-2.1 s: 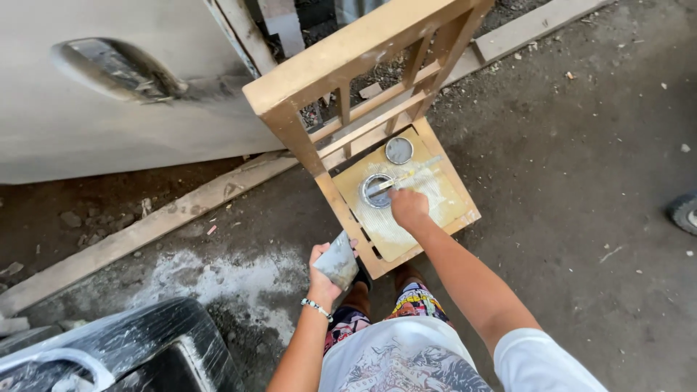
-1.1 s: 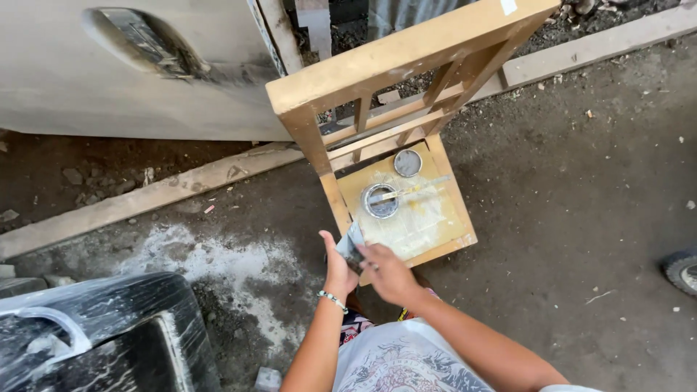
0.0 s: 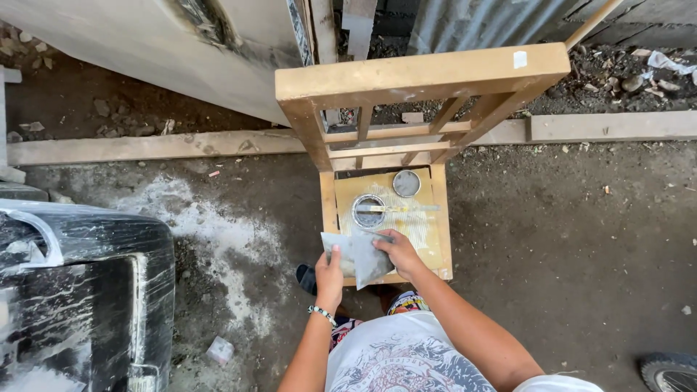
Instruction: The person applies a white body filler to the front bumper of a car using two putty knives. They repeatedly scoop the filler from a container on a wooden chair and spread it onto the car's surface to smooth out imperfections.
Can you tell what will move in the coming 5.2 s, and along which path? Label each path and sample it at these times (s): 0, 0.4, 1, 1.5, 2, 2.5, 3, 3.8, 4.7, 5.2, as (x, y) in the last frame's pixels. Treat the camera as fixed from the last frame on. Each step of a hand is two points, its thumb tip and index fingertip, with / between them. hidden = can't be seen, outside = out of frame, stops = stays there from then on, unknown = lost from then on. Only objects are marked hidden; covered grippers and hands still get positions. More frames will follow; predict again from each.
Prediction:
stained metal putty spreader: (339, 250) (345, 246) (352, 248) (356, 246) (357, 238) (359, 230) (360, 229) (356, 230) outside outside
metal putty spreader with dark grip edge: (369, 258) (397, 242) (411, 254) (401, 259) (420, 270) (409, 291) (410, 290) (409, 267) (290, 354) outside
long narrow scooping knife: (395, 208) (395, 208) (411, 215) (403, 222) (421, 227) (397, 249) (399, 245) (393, 217) (354, 380) (354, 380)
left hand: (335, 247)/(343, 246) (343, 251)/(336, 242) (343, 249)/(342, 243) (345, 245)/(348, 245) (344, 235)/(348, 233) (342, 220)/(352, 224) (342, 222)/(348, 223) (336, 224)/(344, 224) outside/(212, 388) outside
right hand: (376, 242)/(376, 237) (404, 220)/(399, 222) (411, 213)/(408, 213) (395, 219)/(395, 218) (418, 227)/(415, 223) (400, 260)/(395, 251) (402, 257)/(396, 245) (399, 227)/(400, 229) (298, 339)/(287, 321) outside

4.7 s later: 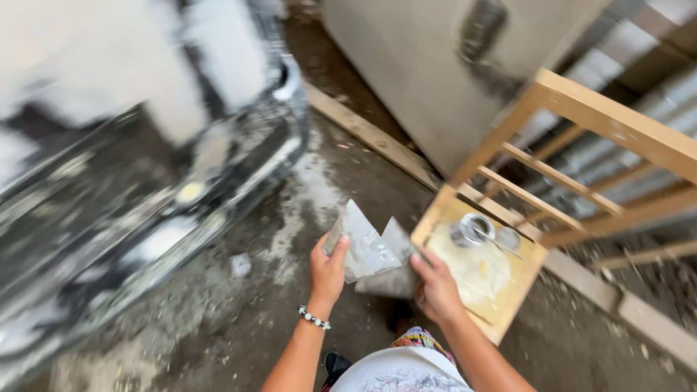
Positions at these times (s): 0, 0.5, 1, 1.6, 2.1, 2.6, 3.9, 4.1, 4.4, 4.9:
stained metal putty spreader: (360, 246) (306, 306) (148, 378) outside outside outside (19, 356) outside outside outside
metal putty spreader with dark grip edge: (394, 265) (351, 257) (261, 305) outside outside outside (21, 344) outside (58, 347) outside
left hand: (345, 237)/(348, 235) (279, 302)/(285, 290) outside/(108, 386) outside outside outside (22, 381)/(41, 360) outside outside outside
right hand: (414, 257)/(407, 245) (338, 215)/(322, 233) (269, 285)/(265, 292) (44, 389)/(37, 364) outside outside (27, 343)/(23, 313) outside (60, 345)/(60, 325) outside

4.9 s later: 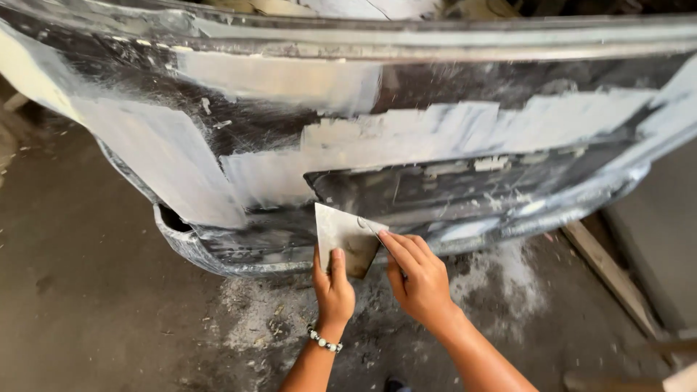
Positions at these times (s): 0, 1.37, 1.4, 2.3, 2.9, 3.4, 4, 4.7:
stained metal putty spreader: (346, 238) (332, 244) (331, 243) (316, 239) (297, 229) (294, 221) stops
metal putty spreader with dark grip edge: (376, 231) (357, 254) (354, 255) (347, 115) (357, 121) (350, 152) (367, 124) (367, 152)
left hand: (336, 252)/(335, 235) (333, 268)/(329, 239) (332, 267)/(328, 239) (305, 255)/(306, 234) (294, 244)/(263, 208) (292, 236)/(261, 200) (293, 238)/(260, 202) (291, 235)/(256, 198)
right hand: (392, 257)/(383, 230) (356, 283)/(343, 250) (356, 284)/(342, 252) (344, 139)/(320, 111) (348, 155)/(326, 118) (342, 176)/(327, 149) (354, 153)/(339, 121) (359, 178)/(344, 149)

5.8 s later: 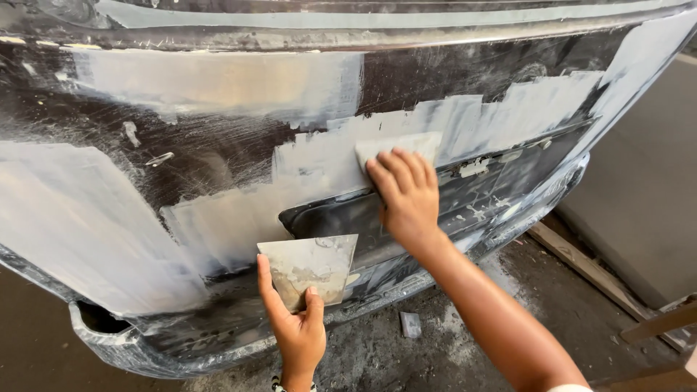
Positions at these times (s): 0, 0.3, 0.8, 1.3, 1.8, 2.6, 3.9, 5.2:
metal putty spreader with dark grip edge: (396, 155) (372, 235) (350, 253) (404, 170) (396, 147) (415, 140) (361, 240) (388, 152)
left hand: (312, 290)/(262, 256) (316, 289)/(266, 260) (323, 290)/(278, 262) (315, 288)/(264, 262) (319, 287)/(268, 260) stops
right hand: (388, 183)/(374, 156) (385, 263)/(365, 234) (364, 287)/(337, 255) (401, 197)/(387, 171) (389, 175)/(373, 143) (408, 167)/(395, 139) (377, 270)/(352, 244) (379, 183)/(362, 153)

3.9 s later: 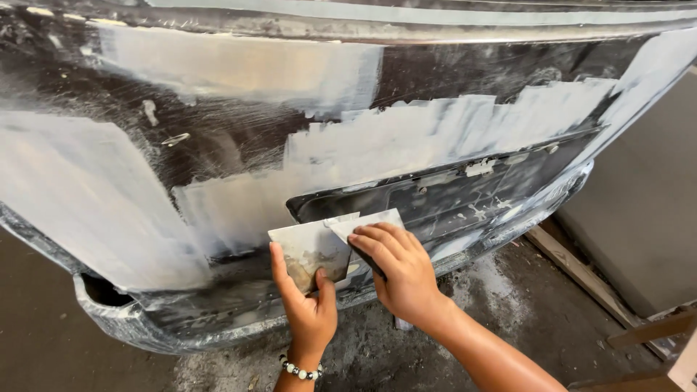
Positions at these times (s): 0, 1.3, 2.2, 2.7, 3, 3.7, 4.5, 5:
metal putty spreader with dark grip edge: (365, 230) (398, 141) (390, 137) (366, 205) (353, 236) (387, 161) (380, 182) (402, 169)
left hand: (322, 272)/(273, 244) (322, 275)/(272, 247) (320, 278)/(271, 251) (313, 276)/(264, 250) (319, 275)/(271, 248) (318, 277)/(268, 252) (318, 282)/(270, 254) (315, 284)/(265, 258)
right hand: (379, 261)/(355, 234) (387, 173)/(371, 141) (381, 170)/(361, 136) (374, 239)/(353, 210) (365, 266)/(343, 239) (385, 198)/(367, 167) (371, 208)/(355, 183) (394, 196)/(381, 168)

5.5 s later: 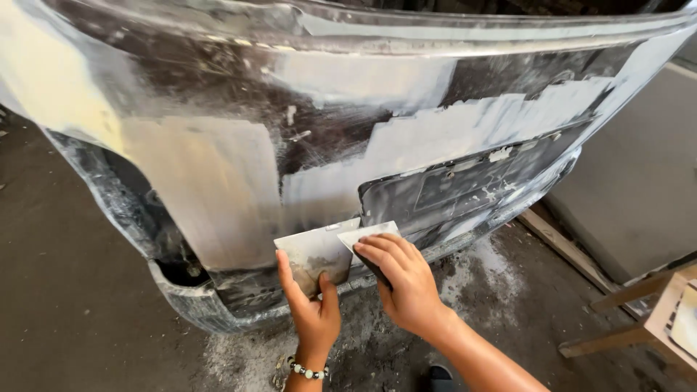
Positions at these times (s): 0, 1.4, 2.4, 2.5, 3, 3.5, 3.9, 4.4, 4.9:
stained metal putty spreader: (316, 255) (308, 256) (299, 252) (297, 251) stops
metal putty spreader with dark grip edge: (368, 241) (383, 174) (375, 197) (383, 181) (383, 161) (380, 192) (391, 168) (381, 171) (363, 222)
left hand: (326, 277)/(280, 252) (312, 280)/(271, 253) (302, 278)/(259, 250) (301, 277)/(258, 248) (300, 278)/(255, 250) (298, 277)/(255, 248) (298, 278)/(253, 248) (296, 279)/(250, 251) (297, 276)/(253, 245)
right hand: (384, 270)/(363, 242) (380, 207)/(363, 182) (374, 228)/(356, 203) (375, 210)/(365, 189) (377, 190)/(363, 168) (374, 216)/(361, 199) (381, 194)/(370, 175) (381, 202)/(365, 175) (368, 251)/(352, 219)

